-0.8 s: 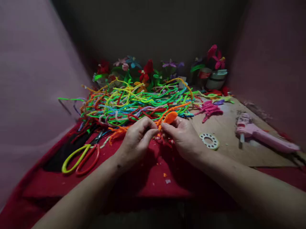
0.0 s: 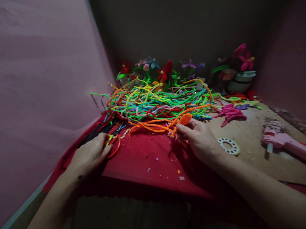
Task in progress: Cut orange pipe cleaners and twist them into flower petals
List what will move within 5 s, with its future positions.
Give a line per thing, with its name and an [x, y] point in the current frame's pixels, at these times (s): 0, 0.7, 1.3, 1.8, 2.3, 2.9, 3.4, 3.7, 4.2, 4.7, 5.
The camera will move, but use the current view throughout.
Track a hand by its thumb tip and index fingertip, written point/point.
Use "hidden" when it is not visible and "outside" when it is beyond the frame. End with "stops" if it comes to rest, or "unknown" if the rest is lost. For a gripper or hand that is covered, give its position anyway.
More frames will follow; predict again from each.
scissors with red and yellow handles: [123, 141] [135, 153] [144, 153] [144, 154] [144, 154] [145, 136] [152, 132] [152, 136] [109, 141] [114, 138] [114, 138]
orange pipe cleaner petal: [184, 121] [182, 122] [180, 126] [179, 126] [182, 124] [188, 123] [182, 127] [182, 125] [171, 129] [169, 130] [176, 129]
right hand: [175, 124]/[178, 127] [176, 129]/[177, 132] [174, 135]/[180, 137] [173, 136]/[177, 137] [174, 130]/[176, 132] [178, 129]/[181, 128] [174, 134]/[174, 136] [174, 132]/[173, 133] [171, 141]/[172, 130] [171, 142]/[173, 130] [177, 141]/[179, 129]

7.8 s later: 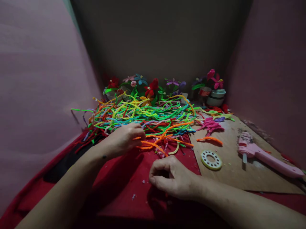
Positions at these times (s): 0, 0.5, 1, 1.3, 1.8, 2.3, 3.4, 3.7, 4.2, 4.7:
long orange pipe cleaner: [155, 137] [155, 129] [173, 134] [182, 135] [186, 138] [172, 123] [184, 118] [176, 124] [164, 119] [161, 132]
left hand: [144, 140]/[144, 142] [135, 130]/[132, 133] [159, 146]/[167, 145] [173, 144]/[172, 150] [180, 154]/[172, 164] [171, 137]/[171, 145] [167, 141]/[165, 149] [166, 131]/[169, 124] [138, 116]/[144, 118] [137, 114]/[142, 115]
right hand: [153, 182]/[153, 187] [150, 166]/[146, 168] [187, 110]/[171, 113] [202, 96]/[189, 101] [213, 97]/[199, 99] [174, 126]/[170, 123] [195, 109]/[196, 109] [176, 122]/[177, 121] [193, 110]/[188, 108] [185, 113]/[181, 113]

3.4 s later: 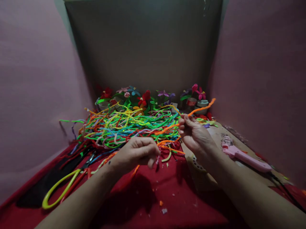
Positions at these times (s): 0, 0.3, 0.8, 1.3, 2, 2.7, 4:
long orange pipe cleaner: [174, 126] [166, 131] [156, 127] [154, 140] [153, 141] [153, 157] [148, 142]
left hand: [159, 147]/[158, 155] [158, 138]/[161, 131] [132, 126]/[137, 127] [130, 123]/[136, 124] [133, 126]/[135, 125] [134, 126]/[135, 127] [150, 134]/[153, 137]
right hand: [182, 117]/[183, 117] [166, 129]/[167, 128] [181, 118]/[176, 117] [174, 121]/[171, 121] [162, 139]/[163, 128] [154, 145]/[151, 144] [151, 151]/[152, 156]

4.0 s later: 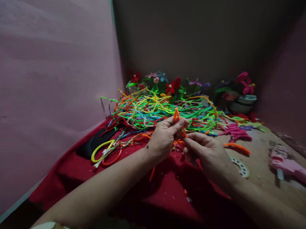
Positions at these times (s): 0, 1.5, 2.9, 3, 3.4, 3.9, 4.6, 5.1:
long orange pipe cleaner: [182, 128] [178, 126] [181, 118] [180, 119] [179, 119] [169, 112] [179, 123] [184, 129]
left hand: [185, 120]/[187, 124] [184, 122]/[183, 126] [189, 133]/[184, 137] [188, 130]/[180, 138] [190, 130]/[183, 135] [178, 117]/[172, 122] [187, 126]/[182, 133] [190, 131]/[188, 135]
right hand: [183, 138]/[183, 144] [184, 138]/[181, 143] [184, 135]/[184, 142] [184, 136]/[186, 143] [183, 139]/[185, 148] [183, 137]/[179, 126] [182, 138]/[187, 149] [186, 137]/[185, 143]

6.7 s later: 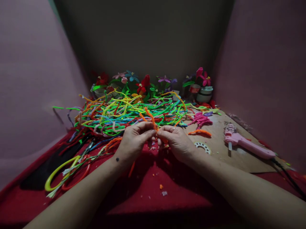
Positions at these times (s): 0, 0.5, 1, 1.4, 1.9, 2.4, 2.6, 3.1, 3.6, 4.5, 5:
long orange pipe cleaner: [155, 127] [155, 129] [153, 135] [154, 137] [152, 131] [151, 132] [159, 130] [154, 133] [154, 136] [157, 135] [157, 137]
left hand: [159, 131]/[159, 130] [154, 137]/[151, 143] [154, 133]/[153, 136] [154, 136]/[155, 138] [152, 130]/[148, 137] [152, 134]/[149, 141] [153, 138]/[154, 144] [151, 133]/[150, 140] [155, 133]/[153, 136] stops
right hand: [157, 133]/[159, 140] [155, 138]/[161, 147] [158, 137]/[158, 144] [155, 138]/[157, 146] [154, 137]/[157, 146] [157, 135]/[153, 137] [157, 137]/[147, 131] [154, 137]/[152, 145] [153, 137]/[154, 143] [153, 140]/[156, 147] [150, 143]/[154, 148]

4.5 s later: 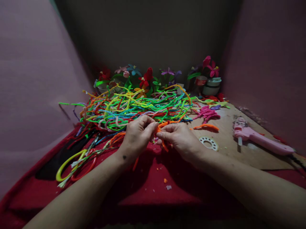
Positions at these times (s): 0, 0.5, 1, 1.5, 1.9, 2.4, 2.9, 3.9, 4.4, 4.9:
long orange pipe cleaner: [160, 129] [160, 131] [161, 126] [165, 125] [167, 124] [165, 122] [163, 122] [164, 123] stops
left hand: [159, 124]/[156, 129] [158, 125]/[156, 131] [158, 121]/[157, 121] [168, 134]/[163, 139] [170, 137]/[165, 138] [165, 131]/[162, 134] [161, 127]/[160, 128] [163, 131]/[161, 135] [165, 130]/[158, 130] [168, 133]/[162, 128]
right hand: [156, 134]/[159, 142] [153, 137]/[158, 142] [160, 126]/[161, 129] [164, 124]/[167, 126] [164, 123]/[169, 127] [165, 122]/[167, 124] [165, 126]/[166, 128] [165, 127]/[163, 129] [162, 130]/[166, 132] [164, 125]/[167, 128]

